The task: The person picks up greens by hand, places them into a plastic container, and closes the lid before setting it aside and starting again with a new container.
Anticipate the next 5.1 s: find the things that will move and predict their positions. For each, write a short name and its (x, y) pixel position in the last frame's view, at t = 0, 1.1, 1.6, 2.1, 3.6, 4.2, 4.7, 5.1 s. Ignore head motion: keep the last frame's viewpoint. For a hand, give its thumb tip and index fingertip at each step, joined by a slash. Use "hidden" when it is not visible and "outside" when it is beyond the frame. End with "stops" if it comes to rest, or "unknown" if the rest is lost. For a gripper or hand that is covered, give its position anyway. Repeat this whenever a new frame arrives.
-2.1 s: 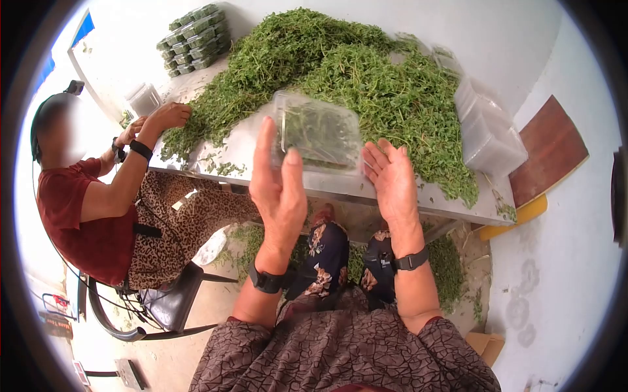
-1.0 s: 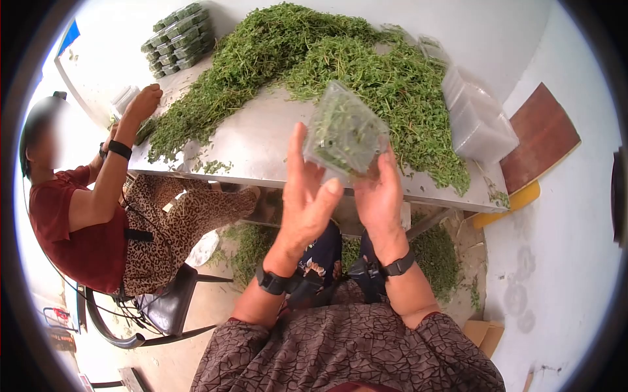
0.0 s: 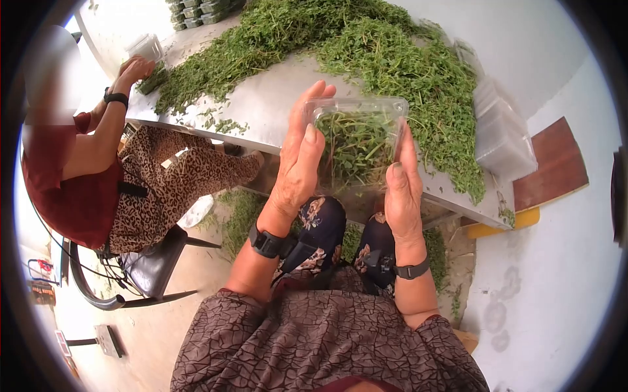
clear clamshell container packed with greens: (355, 145) (373, 139) (338, 125) (323, 118) (289, 100) (301, 104) (287, 104) (262, 79)
left hand: (313, 123)/(320, 84) (300, 130)/(316, 80) (305, 119)/(294, 97) (291, 104)/(286, 101) (248, 85)/(257, 90) (268, 87)/(270, 86) (250, 85)/(255, 86) (232, 87)/(218, 77)
right hand: (397, 162)/(400, 121) (405, 160)/(419, 116) (411, 133)/(407, 106) (379, 116)/(379, 99) (374, 123)/(354, 115) (344, 114)/(336, 96) (337, 120)/(327, 106) (368, 131)/(359, 114)

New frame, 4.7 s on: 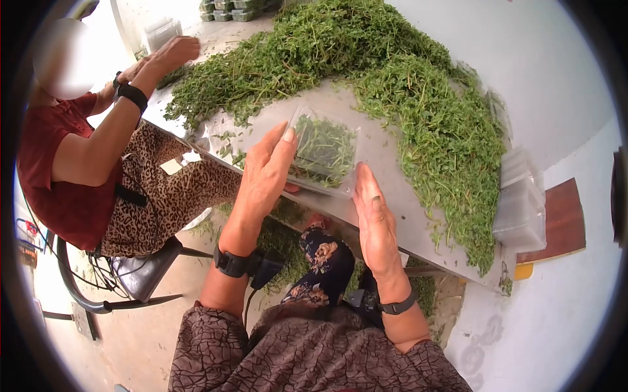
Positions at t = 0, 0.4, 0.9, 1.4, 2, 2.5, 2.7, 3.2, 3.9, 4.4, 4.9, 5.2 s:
clear clamshell container packed with greens: (323, 152) (264, 96) stops
clear hinged clamshell container: hidden hidden (543, 215) (529, 205) (533, 203) (540, 187) (558, 176) (532, 167) (418, 219) (430, 226) (410, 202) (386, 188)
left hand: (287, 128)/(289, 123) (261, 117)/(245, 98) (275, 136)/(290, 103) (362, 180)/(370, 169) (365, 181)/(364, 172) unknown
right hand: (383, 197)/(367, 165) (410, 211)/(398, 181) (525, 243)/(540, 229) (526, 230)/(530, 223) (545, 218)/(545, 216) (567, 180)/(567, 184) (589, 170)/(589, 172) (581, 175)/(582, 172) (414, 255)/(426, 249) (391, 248)/(403, 242) (359, 254)/(373, 233) (424, 247)/(432, 214)

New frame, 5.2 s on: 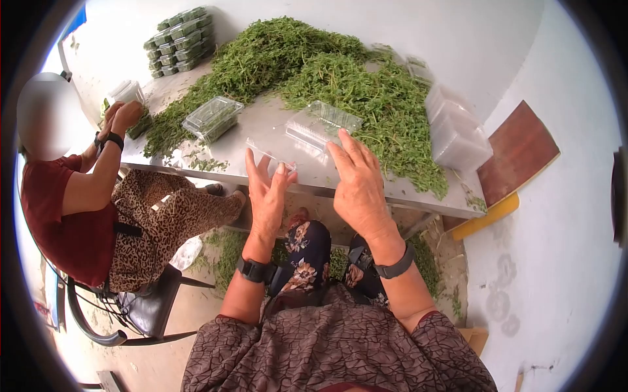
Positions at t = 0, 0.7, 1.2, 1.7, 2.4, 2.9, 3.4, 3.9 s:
clear hinged clamshell container: (302, 142) (300, 119) (283, 127) (289, 132) (280, 134) (274, 134) (279, 129) (279, 129)
left hand: (280, 165)/(248, 150) (263, 151)/(249, 137) (247, 138)/(239, 133) (256, 160)/(247, 146) (277, 156)/(275, 140) (285, 163)/(287, 143) (284, 159)/(280, 144) (283, 162)/(279, 143)
right hand: (348, 173)/(337, 142) (328, 149)/(325, 143) (329, 144)/(323, 138) (315, 147)/(322, 150) (305, 162)/(310, 160) (358, 100)/(363, 82) (374, 82)/(380, 81) (376, 84)/(380, 87)

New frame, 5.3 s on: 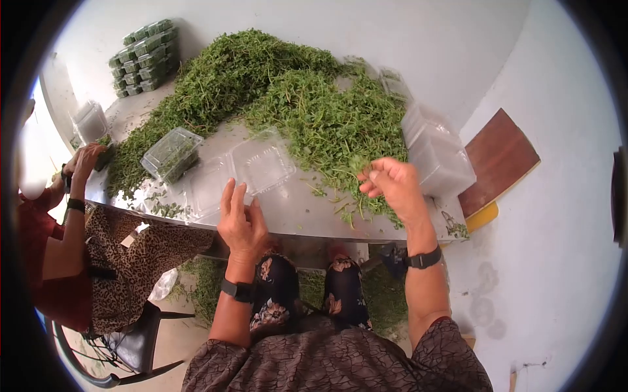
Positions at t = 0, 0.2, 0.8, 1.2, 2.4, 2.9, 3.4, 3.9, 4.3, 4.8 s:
small sprig of greens: (361, 169) (362, 197) (384, 157) hidden hidden hidden hidden hidden hidden hidden
handful of leafy greens: hidden hidden hidden hidden hidden (371, 154) (380, 177) (380, 189) (381, 193) (385, 196)
left hand: (249, 201)/(242, 186) (246, 200)/(246, 185) (251, 195)/(249, 176) (257, 199)/(245, 175) (257, 195)/(247, 176) (257, 194)/(250, 177) (257, 191)/(258, 174) (251, 207)/(246, 182) (306, 212)/(304, 185) (379, 204)/(357, 161)
right hand: (372, 172)/(361, 171) (371, 201)/(365, 198) (388, 162)/(382, 160) (341, 136)/(344, 99) (371, 174)/(376, 136) (371, 158)/(371, 145) (388, 159)/(385, 157) (389, 175)/(387, 174) stops

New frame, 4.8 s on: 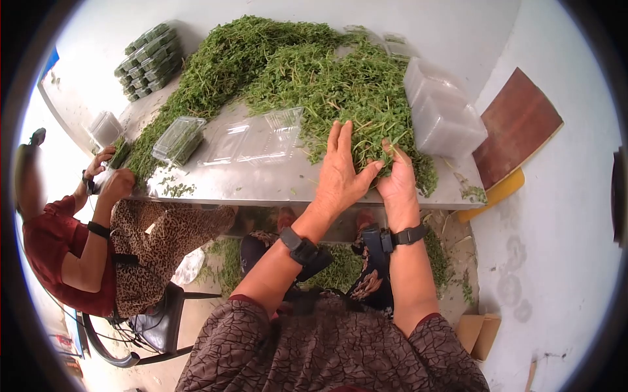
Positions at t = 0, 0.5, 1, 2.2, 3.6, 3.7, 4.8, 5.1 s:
handful of leafy greens: (385, 157) (386, 152) (385, 150) (382, 154) (382, 158) (381, 157) (374, 129) (329, 77)
small bunch of stemmy greens: hidden (355, 146) (344, 136) (288, 136) stops
left hand: (377, 165)/(348, 122) (362, 145)/(353, 133) (341, 121)/(345, 134) (243, 102)/(247, 108) (266, 155)/(266, 137) (261, 162)/(259, 143) (310, 248)/(314, 244) (324, 244)/(328, 239)
right hand: (386, 139)/(382, 134) (386, 139)/(379, 132) (388, 142)/(385, 139) (387, 141)/(385, 139) (383, 139)/(382, 140) (382, 140)/(381, 141) (381, 122)/(375, 122) (335, 70)/(333, 70)

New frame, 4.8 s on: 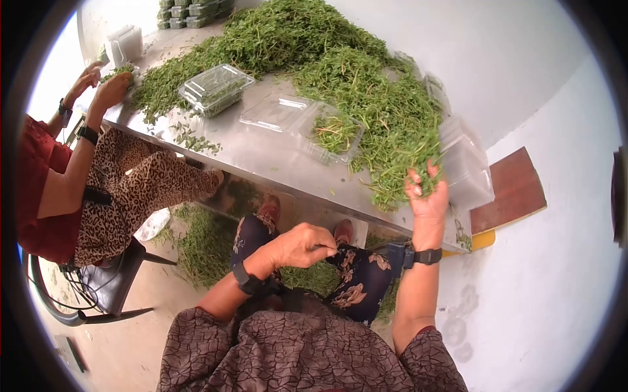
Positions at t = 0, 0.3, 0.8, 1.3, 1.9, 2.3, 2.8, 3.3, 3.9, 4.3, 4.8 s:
clear hinged clamshell container: (302, 123) (302, 123) (302, 123) (302, 123) (302, 123) (301, 132) (303, 131) (291, 131) (292, 131) (308, 131) (299, 120)
handful of leafy greens: (422, 165) (424, 111) (351, 120) (332, 128) (332, 128) (328, 135) (329, 134) (315, 139) (319, 140) (332, 143) (319, 129)
left hand: (329, 250)/(332, 247) (335, 249)/(336, 245) (337, 250)/(337, 248) (341, 254)/(343, 250) (340, 252)/(342, 247) (341, 254)/(342, 250) (341, 254)/(346, 248) (342, 254)/(348, 248) (342, 245)/(346, 237) (345, 245)/(345, 239) (338, 249)/(342, 239)
right hand: (432, 162)/(424, 158) (433, 109)/(425, 105) (362, 121)/(351, 106) (366, 141)/(353, 126) (344, 144)/(333, 128) (353, 154)/(344, 146) (346, 140)/(342, 131) (331, 152)/(314, 136) (336, 185)/(335, 153) (338, 181)/(341, 161) (318, 179)/(315, 138)

